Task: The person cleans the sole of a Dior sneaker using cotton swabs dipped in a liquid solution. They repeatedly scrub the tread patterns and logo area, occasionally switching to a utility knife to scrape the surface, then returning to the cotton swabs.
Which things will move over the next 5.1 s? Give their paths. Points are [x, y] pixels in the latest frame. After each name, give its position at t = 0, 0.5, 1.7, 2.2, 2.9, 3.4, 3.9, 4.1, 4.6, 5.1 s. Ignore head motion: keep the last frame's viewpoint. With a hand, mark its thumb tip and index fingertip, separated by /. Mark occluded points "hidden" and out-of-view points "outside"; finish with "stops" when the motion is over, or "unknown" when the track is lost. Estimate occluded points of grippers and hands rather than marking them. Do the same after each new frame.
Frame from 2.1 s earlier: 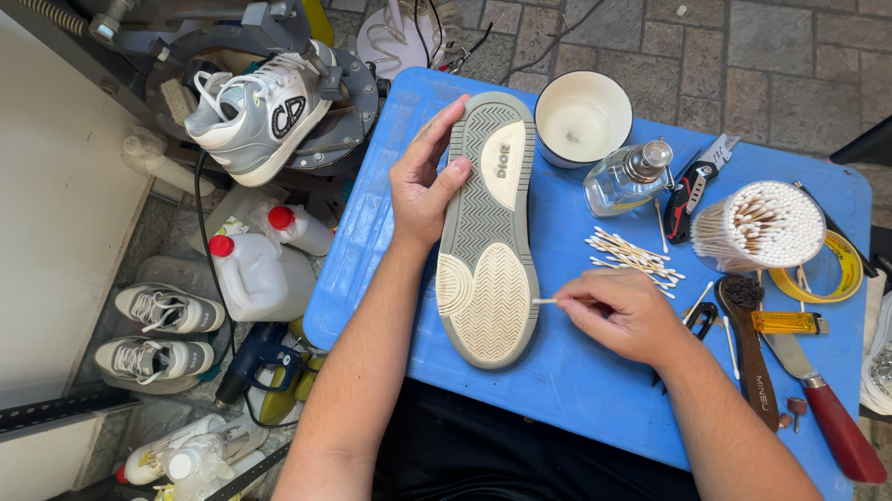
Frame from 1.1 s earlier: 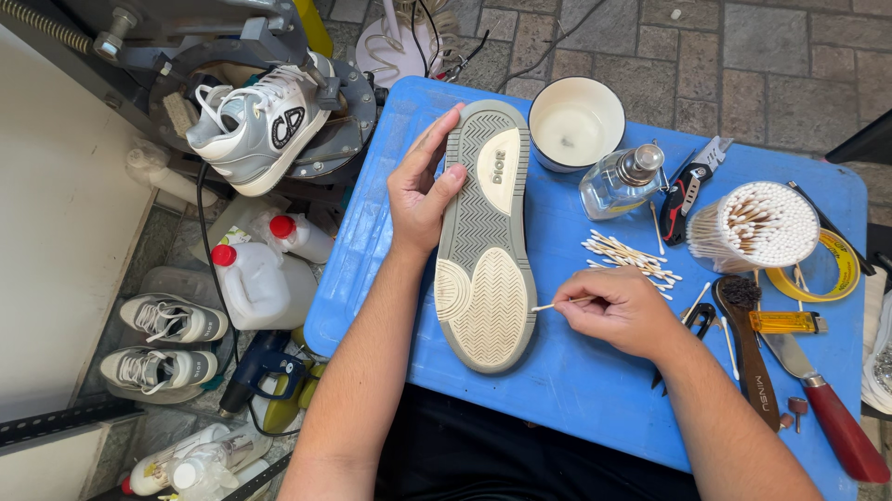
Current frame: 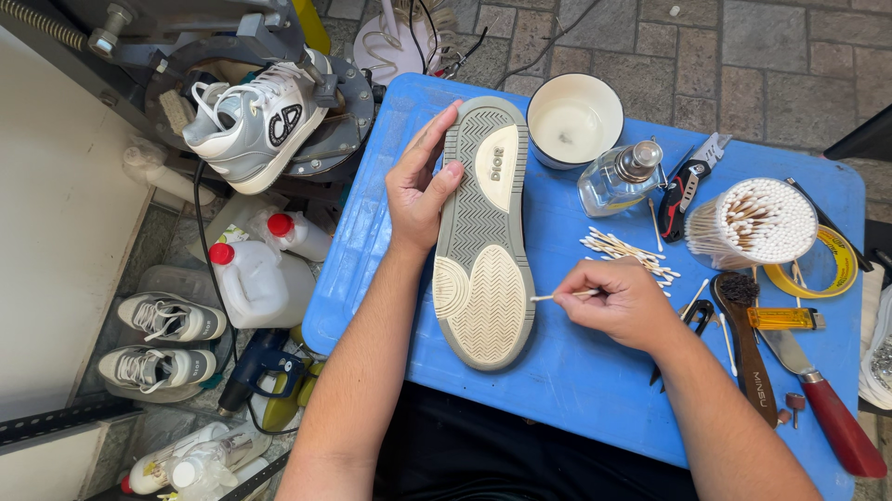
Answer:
Dior sneaker with grey and cream sole: [484, 234] [487, 234] [496, 237] [492, 237] [487, 229] [487, 231] [493, 235] [499, 238] stops
wooden cotton swab: [560, 295] [561, 297] [564, 297] [588, 279] [661, 204] [655, 221] stops
wooden cotton swab: hidden hidden hidden hidden hidden hidden hidden hidden [685, 222] [698, 166]
left hand: [458, 170]/[453, 112] [442, 164]/[455, 113] [477, 197]/[468, 108] [474, 168]/[483, 102] [455, 158]/[463, 97] [457, 158]/[464, 98] [466, 162]/[474, 103] [476, 163]/[482, 105] stops
right hand: [560, 297]/[562, 296] [563, 300]/[564, 298] [569, 302]/[565, 295] [599, 288]/[599, 283] [660, 228]/[670, 220] [656, 240]/[661, 229] [657, 288]/[663, 285] [656, 293]/[664, 285] [696, 236]/[696, 224] [702, 168]/[712, 172]

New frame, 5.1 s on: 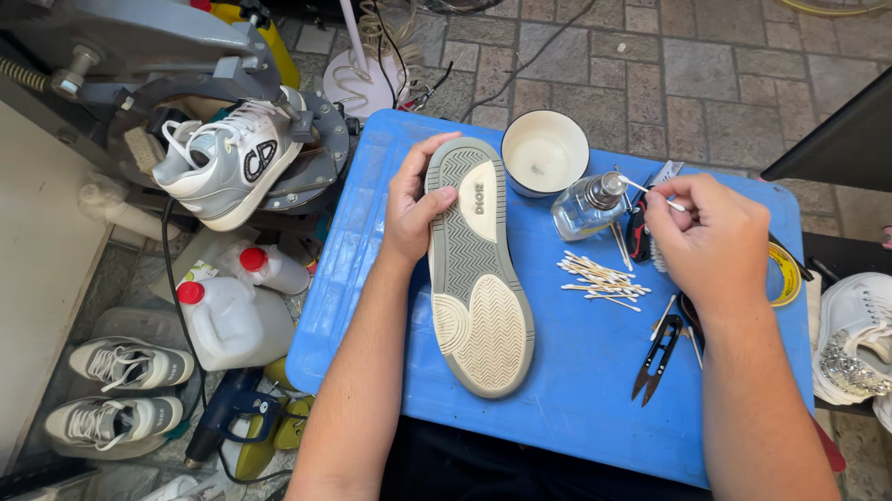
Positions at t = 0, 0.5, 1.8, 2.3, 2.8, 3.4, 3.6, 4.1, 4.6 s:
Dior sneaker with grey and cream sole: [477, 266] [474, 269] [484, 262] [466, 261] [461, 255] [452, 250] [456, 251] stops
wooden cotton swab: [652, 193] [647, 199] [556, 274] [553, 266] [541, 291] [545, 306] [546, 303] [517, 313] [503, 325]
left hand: [451, 193]/[455, 138] [451, 197]/[454, 143] [440, 202]/[423, 150] [374, 203]/[379, 157] [372, 207]/[377, 173] [357, 206]/[361, 168] [364, 208]/[365, 169] stops
right hand: [656, 196]/[665, 199] [640, 200]/[651, 201] [557, 280]/[557, 273] [556, 272]/[556, 265] [539, 295]/[545, 291] [549, 309]/[547, 297] [549, 312]/[548, 300] [514, 318]/[518, 311] [505, 319]/[505, 309]

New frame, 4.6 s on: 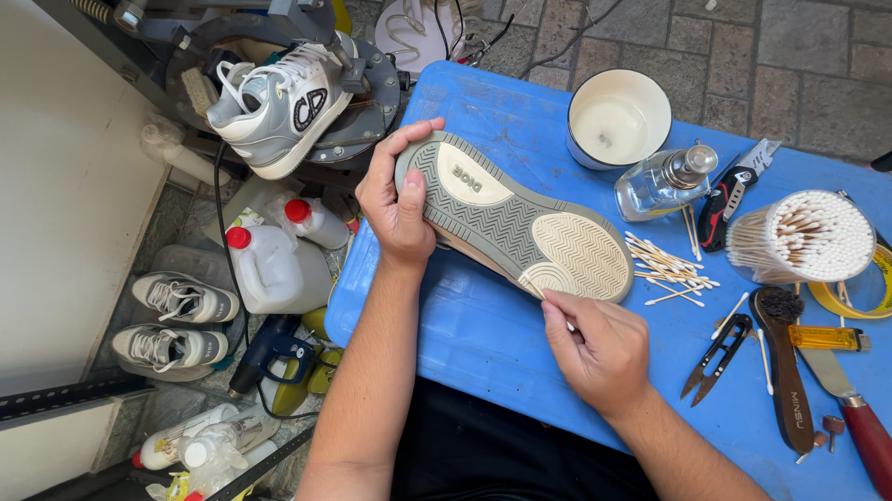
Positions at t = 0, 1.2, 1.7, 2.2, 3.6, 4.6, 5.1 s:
wooden cotton swab: [552, 306] [580, 290] [738, 174] [627, 270] [555, 290] [563, 297] [569, 299]
left hand: [415, 171]/[422, 127] [448, 185]/[443, 153] [444, 177]/[426, 130] [458, 176]/[446, 150] [452, 179]/[444, 137] stops
right hand: [554, 300]/[556, 289] [586, 283]/[589, 270] [736, 174]/[743, 173] [627, 273]/[629, 259] [559, 295]/[560, 286] [563, 297]/[564, 289] [566, 293]/[569, 287]

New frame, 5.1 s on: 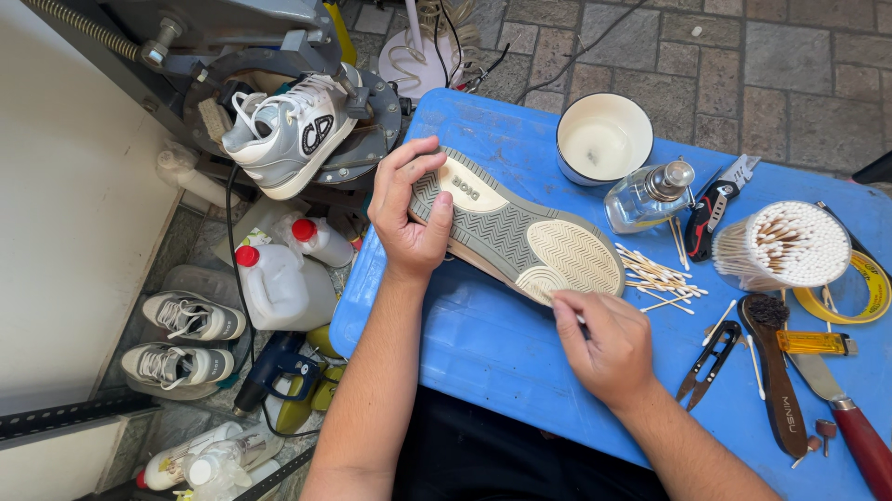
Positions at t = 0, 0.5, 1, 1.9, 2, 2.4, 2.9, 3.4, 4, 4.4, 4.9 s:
wooden cotton swab: [562, 306] [557, 305] [582, 275] [531, 293] [535, 304] [578, 253] [705, 179] [550, 286] [533, 311] [527, 323] [527, 321]
left hand: [447, 194]/[439, 158] [446, 192]/[438, 158] [442, 188]/[407, 133] [461, 160]/[476, 122] [462, 158]/[477, 122] [468, 168]/[474, 115] [464, 155]/[464, 111] [483, 169]/[478, 115] stops
right hand: [559, 301]/[561, 295] [554, 304]/[558, 297] [588, 283]/[587, 275] [556, 303]/[533, 290] [556, 306]/[533, 296] [617, 261]/[596, 249] [716, 188]/[710, 183] [572, 294]/[556, 278] [543, 328]/[535, 311] stops

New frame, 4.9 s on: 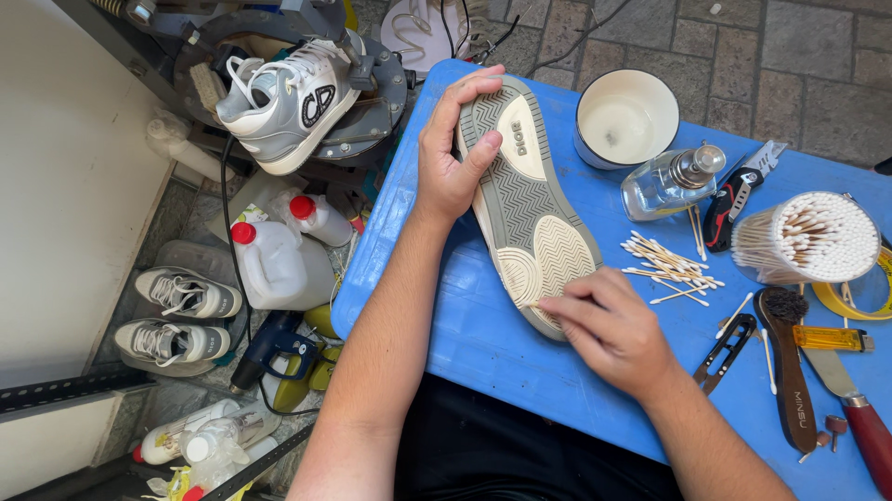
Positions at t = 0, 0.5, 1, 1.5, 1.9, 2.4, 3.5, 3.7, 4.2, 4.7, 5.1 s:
wooden cotton swab: [539, 306] [542, 300] [529, 274] [520, 260] [614, 225] [746, 174] [526, 275] [522, 261] [524, 269] [523, 255] [523, 263]
right hand: [561, 317]/[548, 298] [571, 313]/[549, 293] [551, 291]/[531, 267] [546, 277]/[521, 255] [668, 205]/[665, 194] [735, 166]/[743, 174] [553, 279]/[526, 266] [547, 275]/[525, 260] [547, 273]/[524, 257] [557, 267]/[527, 250] [553, 273]/[525, 258]

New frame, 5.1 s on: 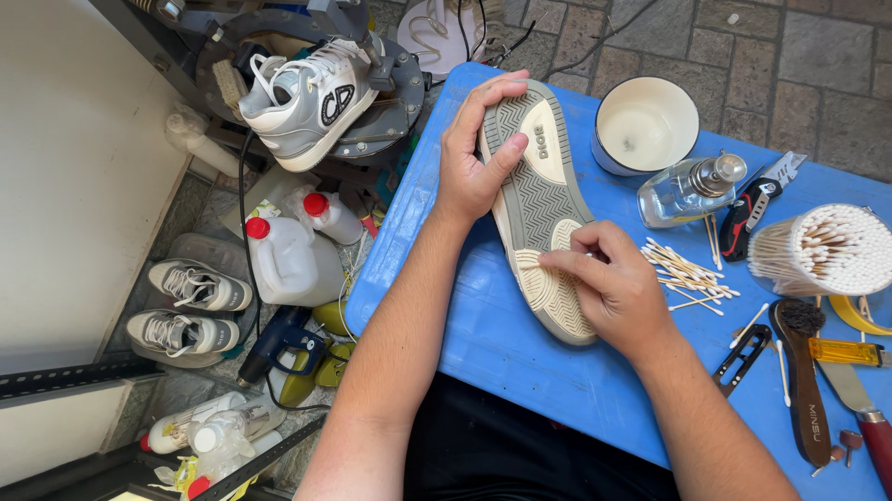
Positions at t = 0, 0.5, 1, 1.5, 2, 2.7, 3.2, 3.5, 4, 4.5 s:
Dior sneaker with grey and cream sole: [538, 212] [539, 212] [535, 213] [537, 212] [545, 217] stops
wooden cotton swab: [542, 264] [548, 285] [543, 273] [546, 281] [604, 254] [767, 161] [760, 213] [569, 287] [564, 283] [571, 285]
left hand: [525, 140]/[520, 90] [524, 140]/[519, 89] [521, 140]/[518, 90] [517, 142]/[517, 91] [511, 153]/[521, 98] [528, 140]/[531, 91] stops
right hand: [572, 276]/[545, 259] [573, 289]/[551, 275] [570, 283]/[551, 266] [569, 286]/[555, 272] [605, 258]/[608, 252] [761, 159]/[768, 161] [736, 216]/[750, 215] [569, 292]/[572, 283] stops

